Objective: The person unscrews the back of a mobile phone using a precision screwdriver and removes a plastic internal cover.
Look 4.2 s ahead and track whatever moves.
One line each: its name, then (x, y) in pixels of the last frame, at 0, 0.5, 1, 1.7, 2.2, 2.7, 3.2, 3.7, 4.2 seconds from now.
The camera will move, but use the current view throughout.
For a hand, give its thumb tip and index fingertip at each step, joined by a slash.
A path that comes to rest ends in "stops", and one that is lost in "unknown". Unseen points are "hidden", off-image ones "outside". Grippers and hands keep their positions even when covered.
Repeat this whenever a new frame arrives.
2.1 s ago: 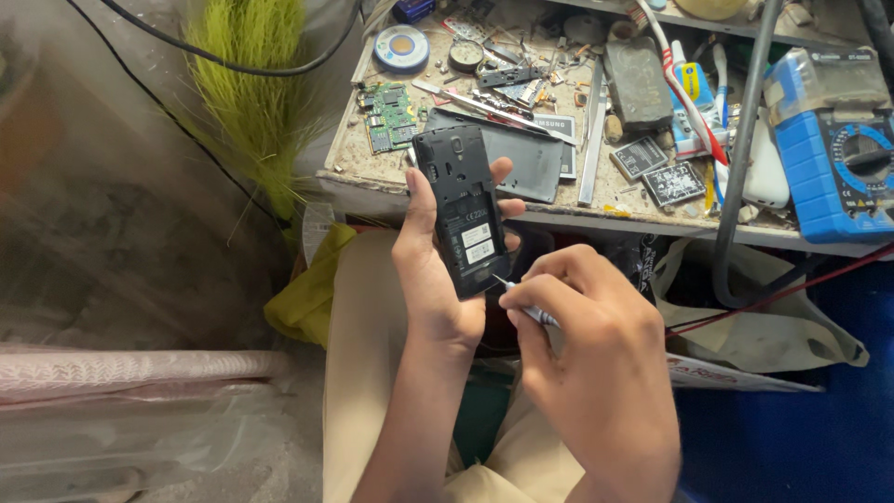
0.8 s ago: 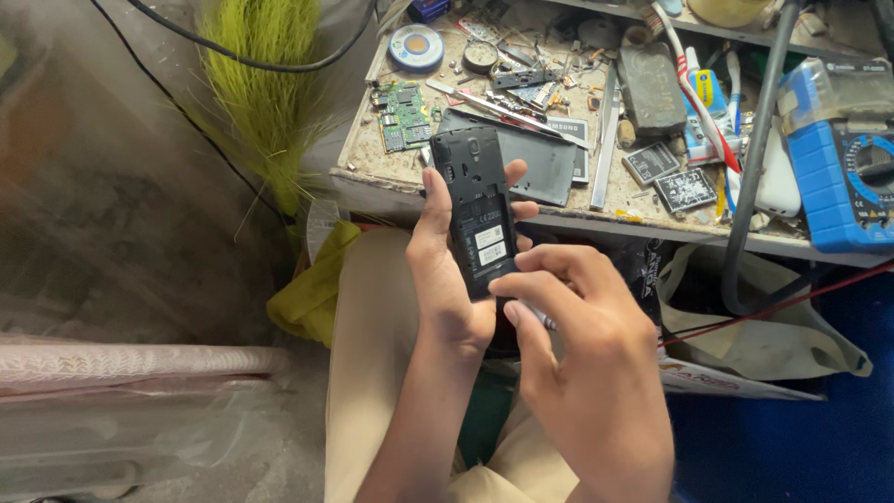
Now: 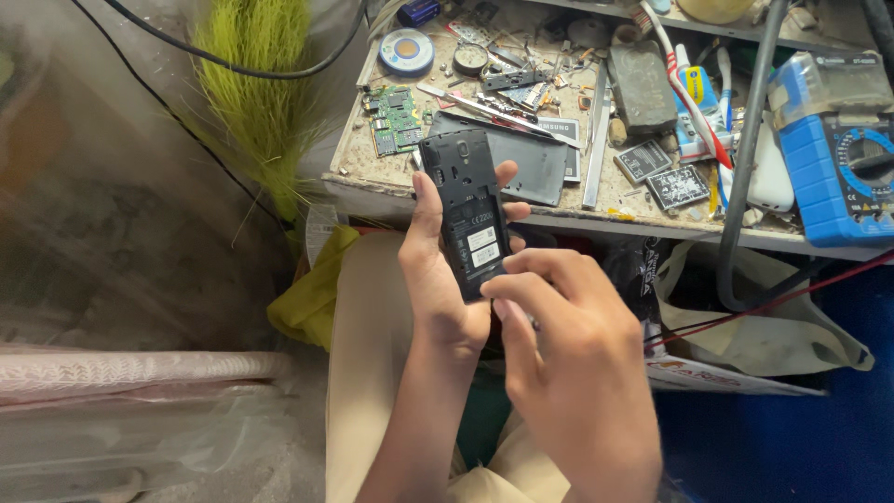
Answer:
silver precision screwdriver: (553, 308) (561, 302) (558, 302) (556, 292) (568, 287) stops
right hand: (504, 306)/(496, 288) (521, 285)/(534, 268) (523, 289)/(513, 258) (552, 265)/(552, 226) (566, 254)/(560, 230) (573, 250)/(566, 238) stops

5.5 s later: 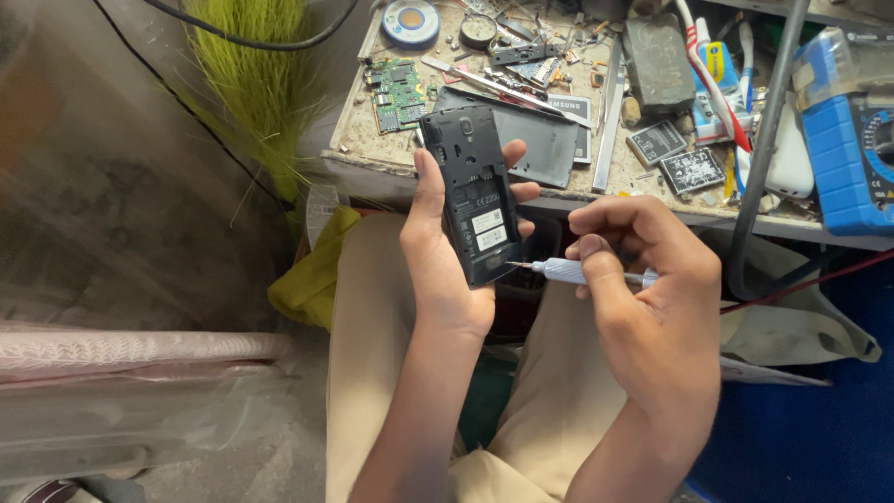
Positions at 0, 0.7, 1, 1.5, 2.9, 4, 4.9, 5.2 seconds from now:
black mobile phone with exposed back: (471, 196) (470, 194) (471, 194) (470, 191) (469, 192) (448, 190) (441, 194) (445, 188)
silver precision screwdriver: (580, 271) (578, 269) (578, 271) (578, 278) (616, 260) hidden (611, 85) (639, 200)
left hand: (414, 158)/(483, 135) (415, 157)/(484, 134) (415, 157)/(484, 134) (413, 154)/(482, 131) (412, 154)/(477, 131) (379, 160)/(445, 123) (367, 160)/(440, 129) (380, 165)/(439, 120)
right hand: (585, 241)/(577, 222) (588, 242)/(579, 222) (586, 242)/(578, 220) (542, 272)/(564, 228) (590, 265)/(594, 236) (609, 146)/(603, 158) (591, 121)/(576, 75) (630, 233)/(633, 168)

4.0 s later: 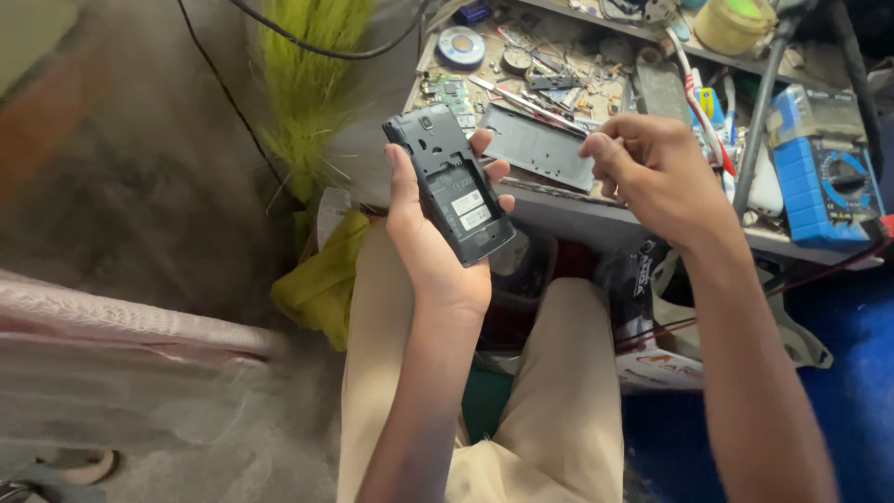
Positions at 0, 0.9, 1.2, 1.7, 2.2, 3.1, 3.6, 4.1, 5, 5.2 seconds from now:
black mobile phone with exposed back: (448, 183) (442, 187) (446, 181) (448, 176) (455, 176) (463, 176) (477, 179) stops
silver precision screwdriver: hidden (589, 91) (618, 187) (591, 239) (595, 249) (592, 254) (586, 262) (585, 266) (572, 264) (587, 268)
left hand: (388, 154)/(445, 124) (376, 156)/(440, 129) (388, 160)/(440, 120) (385, 168)/(457, 133) (391, 165)/(459, 126) (403, 166)/(467, 127) (425, 169)/(490, 143) stops
right hand: (589, 146)/(584, 158) (573, 122)/(559, 83) (611, 215)/(611, 160) (566, 234)/(581, 228) (568, 241)/(584, 233) (569, 236)/(583, 242) (557, 245)/(567, 245) (546, 236)/(560, 242) (541, 266)/(549, 242) (548, 242)/(561, 241)

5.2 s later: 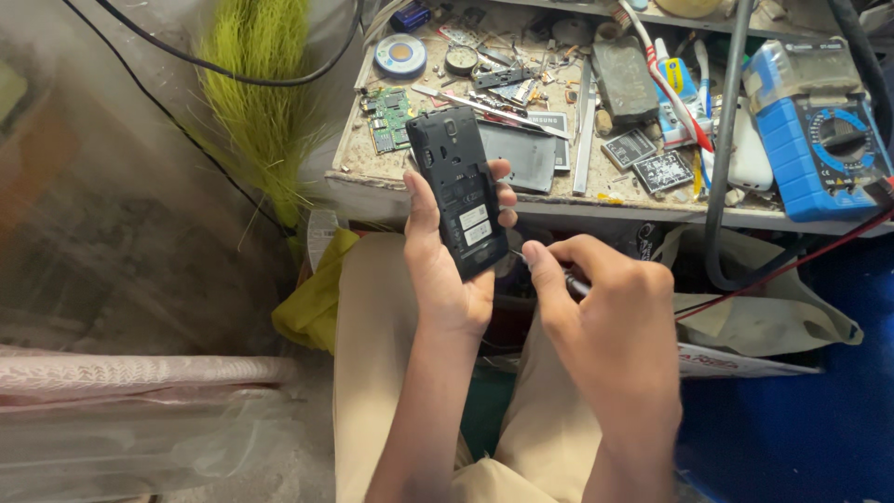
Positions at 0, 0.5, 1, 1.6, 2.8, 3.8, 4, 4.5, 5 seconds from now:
right hand: (528, 254)/(543, 252) (531, 255)/(545, 248) (529, 277)/(534, 250) (536, 289)/(529, 262) (527, 267)/(542, 253) (522, 269)/(537, 256) (526, 264)/(540, 257) (537, 264)/(553, 268) (544, 271)/(553, 240)

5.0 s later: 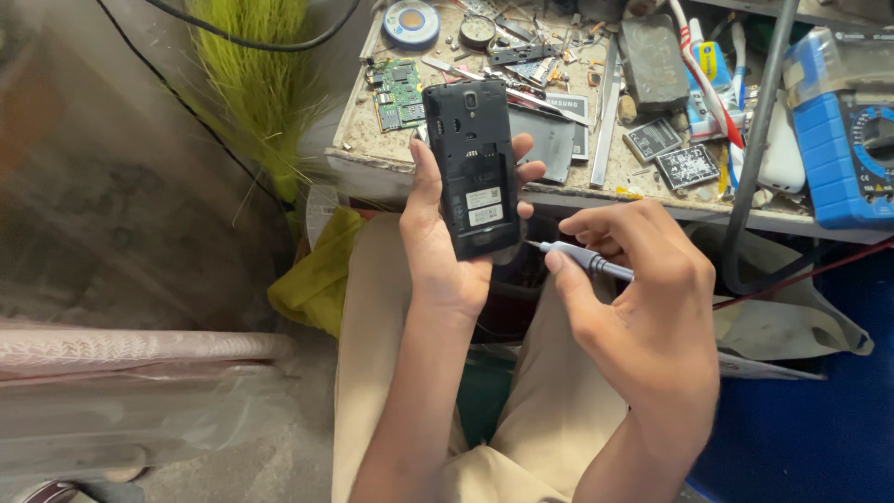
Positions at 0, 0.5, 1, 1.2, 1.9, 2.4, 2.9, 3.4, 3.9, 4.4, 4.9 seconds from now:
silver precision screwdriver: (581, 258) (588, 261) (575, 262) (583, 261) (563, 262) (575, 262) (568, 258) (565, 266) (564, 277) (580, 265) (584, 271)
right hand: (559, 261)/(572, 229) (559, 235)/(581, 228) (552, 264)/(557, 225) (550, 251)/(554, 224) (537, 263)/(544, 226) (549, 267)/(556, 219) (562, 243)/(557, 213) (541, 267)/(531, 222) (532, 276)/(520, 227) (553, 261)/(577, 248) (562, 267)/(567, 244)

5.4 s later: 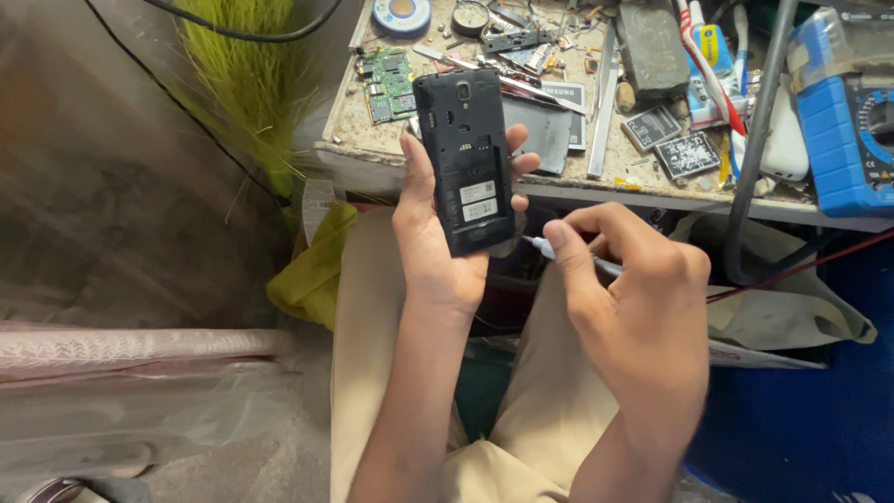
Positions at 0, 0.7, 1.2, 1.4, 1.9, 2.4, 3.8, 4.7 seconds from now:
right hand: (555, 236)/(568, 228) (536, 252)/(562, 213) (538, 252)/(557, 221) (547, 259)/(556, 216) (533, 260)/(552, 215) (544, 246)/(561, 214) (544, 245)/(561, 222) (547, 257)/(553, 220)

